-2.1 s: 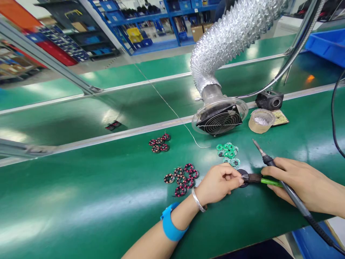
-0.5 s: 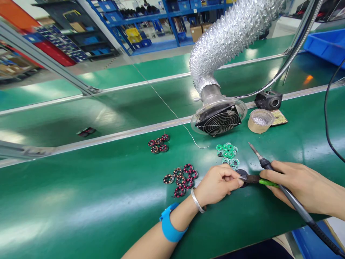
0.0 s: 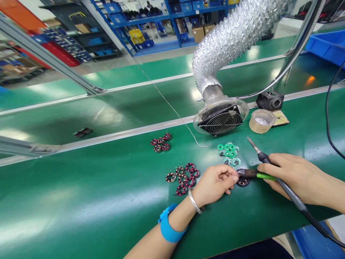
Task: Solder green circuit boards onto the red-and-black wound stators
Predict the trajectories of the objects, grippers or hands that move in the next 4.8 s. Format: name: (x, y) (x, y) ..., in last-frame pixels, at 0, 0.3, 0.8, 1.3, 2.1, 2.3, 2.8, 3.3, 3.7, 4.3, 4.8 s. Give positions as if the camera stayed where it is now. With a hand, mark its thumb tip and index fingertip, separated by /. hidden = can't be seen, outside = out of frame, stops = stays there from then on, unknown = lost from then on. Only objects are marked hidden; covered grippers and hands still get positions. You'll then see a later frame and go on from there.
soldering iron: (280, 183) (280, 183) (279, 185) (298, 166) (259, 182) (268, 175) (256, 181) (254, 176) (255, 176) (259, 182) (260, 189)
green-handled cutters: (263, 176) (264, 176) (262, 179) (282, 152) (285, 150) stops
round green circuit board: hidden hidden hidden (235, 163) (237, 169) (249, 171) (241, 181) (241, 180) (242, 179) hidden hidden
left hand: (239, 179)/(237, 181) (239, 178)/(237, 180) (239, 179)/(237, 181) (228, 168)/(232, 167) (238, 172)/(235, 164) (240, 185)/(243, 174) (237, 192)/(242, 193) (231, 182)/(234, 184) (235, 183)/(236, 187) (236, 183)/(236, 187) (233, 180)/(234, 185)
right hand: (269, 175)/(261, 174) (270, 177)/(260, 175) (268, 179)/(258, 177) (284, 160)/(281, 153) (246, 176)/(239, 174) (254, 176)/(248, 170) (246, 182)/(239, 179) (247, 182)/(236, 175) (247, 184)/(237, 175) (249, 184)/(240, 181) (248, 186)/(238, 183)

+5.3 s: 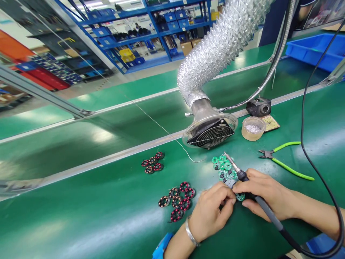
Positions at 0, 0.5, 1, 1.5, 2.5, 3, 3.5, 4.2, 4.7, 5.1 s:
soldering iron: (254, 194) (294, 221) (285, 223) (283, 222) (252, 194) (254, 209) (285, 206) (282, 208) (288, 200) (263, 194)
left hand: (231, 200)/(234, 204) (230, 200)/(234, 205) (230, 201)/(235, 204) (230, 200)/(234, 203) (234, 200)/(237, 203) (236, 203)/(230, 203) (233, 204)/(233, 205) (233, 201)/(234, 206) (233, 202)/(233, 206) (244, 204)/(239, 194)
right hand: (247, 199)/(235, 193) (276, 214)/(261, 202) (271, 215)/(258, 214) (270, 215)/(257, 213) (243, 191)/(230, 189) (247, 204)/(230, 201) (265, 206)/(249, 195) (265, 207)/(254, 209) (275, 200)/(260, 193) (248, 192)/(240, 188)

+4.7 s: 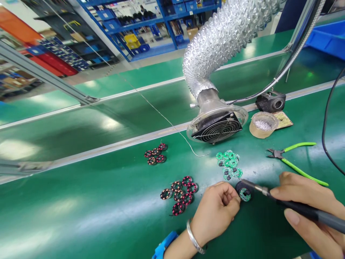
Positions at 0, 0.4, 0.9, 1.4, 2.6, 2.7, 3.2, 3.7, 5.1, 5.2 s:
soldering iron: (307, 212) (273, 198) (263, 202) hidden (298, 223) (298, 223) (275, 202) (273, 196) (268, 193) (267, 193)
red-and-black wound stator: (245, 195) (244, 195) (243, 195) hidden (244, 194) (244, 194) (243, 194) (250, 193) (244, 226) (244, 226)
round green circuit board: (245, 194) (244, 194) (243, 194) hidden (244, 193) (244, 193) (243, 193) (251, 192) (244, 226) (244, 226)
left hand: (237, 201)/(237, 205) (249, 204)/(244, 193) (237, 200)/(236, 204) (236, 200)/(236, 204) (235, 202)/(237, 205) (234, 203)/(236, 206) (234, 202)/(236, 205) (242, 198)/(246, 196) (222, 227)/(235, 208) (199, 204)/(211, 188)
right hand: (290, 209)/(273, 200) (255, 193)/(247, 189) (252, 196)/(240, 194) unknown

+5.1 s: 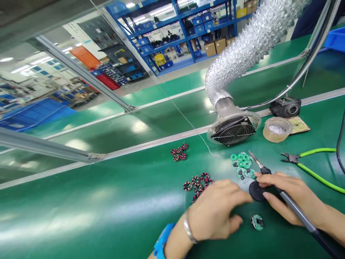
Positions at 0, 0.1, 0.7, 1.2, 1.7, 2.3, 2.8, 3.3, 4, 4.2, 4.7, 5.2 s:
soldering iron: (280, 192) (280, 192) (280, 192) (279, 190) (278, 199) (323, 170) (306, 179) (286, 191) (287, 191) (291, 191) (290, 196) (289, 199)
green-handled cutters: (307, 161) (307, 161) (307, 161) (307, 161) (307, 161) (307, 160) (297, 173) (276, 182) (276, 181) (278, 180) (276, 186) (276, 186)
red-and-black wound stator: hidden hidden (230, 186) (258, 190) stops
left hand: (236, 219)/(248, 204) (215, 196)/(226, 184) (231, 196)/(237, 180) (264, 195)/(255, 189) (247, 186)/(251, 192) (254, 186)/(256, 189) (257, 183)/(254, 188) (256, 185)/(252, 189) (254, 186)/(252, 187) (253, 195)/(253, 192) (256, 189)/(255, 192) (255, 189)/(255, 193)
right hand: (268, 191)/(258, 182) (267, 191)/(257, 182) (270, 188)/(258, 181) (274, 190)/(258, 180) (264, 191)/(258, 189) (299, 171)/(300, 153) (292, 176)/(283, 164) (272, 183)/(267, 180) (274, 182)/(267, 178) (276, 181)/(268, 176) (275, 186)/(268, 182) (275, 189)/(267, 184)

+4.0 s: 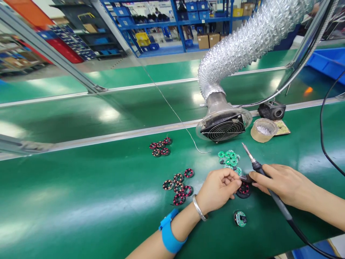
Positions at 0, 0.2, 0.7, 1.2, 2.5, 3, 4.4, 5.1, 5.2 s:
soldering iron: (270, 189) (273, 189) (272, 194) (271, 196) (277, 200) (277, 198) (277, 184) (275, 182) (273, 186)
green-handled cutters: (260, 180) (262, 179) (260, 184) (260, 185) (267, 189) (268, 189) (301, 158) stops
round green circuit board: hidden hidden hidden hidden hidden hidden (229, 170) (253, 172) (252, 177)
left hand: (240, 184)/(237, 185) (238, 193)/(238, 191) (241, 187)/(240, 191) (241, 187)/(240, 191) (244, 194)/(244, 195) (245, 193)/(244, 196) (225, 172)/(225, 170) (237, 198)/(244, 179) (243, 198)/(246, 184)
right hand: (259, 180)/(252, 177) (260, 180)/(254, 175) (259, 184)/(253, 181) (259, 187)/(252, 182) (267, 189)/(261, 189) (267, 189)/(261, 188) (264, 172)/(258, 171) (259, 178)/(254, 173) (260, 181)/(253, 177)

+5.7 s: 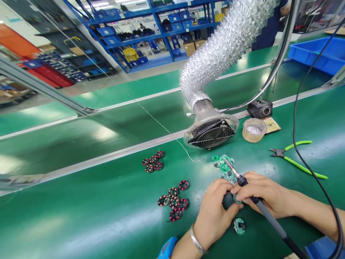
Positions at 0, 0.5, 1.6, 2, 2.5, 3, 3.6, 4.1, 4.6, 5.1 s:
soldering iron: (256, 201) (257, 196) (261, 201) (258, 202) (258, 198) (266, 180) (258, 191) (260, 199) (261, 207) (262, 205)
round green circuit board: (237, 199) (241, 196) hidden hidden (240, 195) (245, 182) (240, 193) (240, 196) (239, 192) (239, 192)
black round holding fixture: (231, 200) (233, 198) (238, 193) (237, 193) (238, 193) (239, 194) (239, 193) (239, 194) (238, 192) (238, 191)
left hand: (238, 204)/(237, 197) (238, 200)/(240, 198) (235, 204)/(237, 210) (229, 194)/(230, 198) (229, 198)/(232, 196) (238, 203)/(240, 190) (233, 199)/(234, 198) (235, 200)/(236, 203) (233, 197)/(234, 202) (232, 200)/(234, 204)
right hand: (247, 200)/(239, 201) (247, 198)/(238, 196) (249, 193)/(239, 192) (246, 199)/(236, 198) (245, 199)/(236, 193) (248, 188)/(243, 176) (245, 198)/(236, 189) (247, 199)/(236, 196) (252, 208)/(239, 203) (253, 202)/(239, 200)

